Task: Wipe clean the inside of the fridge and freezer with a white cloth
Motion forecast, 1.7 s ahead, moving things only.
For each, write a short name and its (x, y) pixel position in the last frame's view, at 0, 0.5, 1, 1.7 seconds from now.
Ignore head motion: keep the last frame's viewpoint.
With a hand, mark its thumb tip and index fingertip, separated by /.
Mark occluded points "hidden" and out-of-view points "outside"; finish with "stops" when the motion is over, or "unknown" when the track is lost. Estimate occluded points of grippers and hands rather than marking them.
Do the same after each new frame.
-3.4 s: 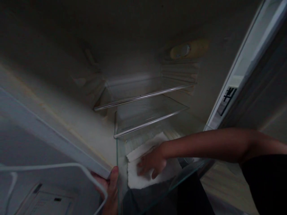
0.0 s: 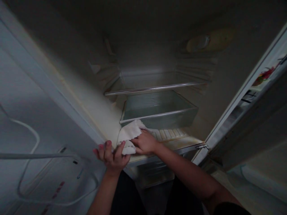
white cloth: (130, 136) (152, 129) (171, 124) (138, 151)
left hand: (128, 149)/(121, 146) (126, 148)/(122, 142) (128, 145)/(126, 139) (132, 149)/(130, 140)

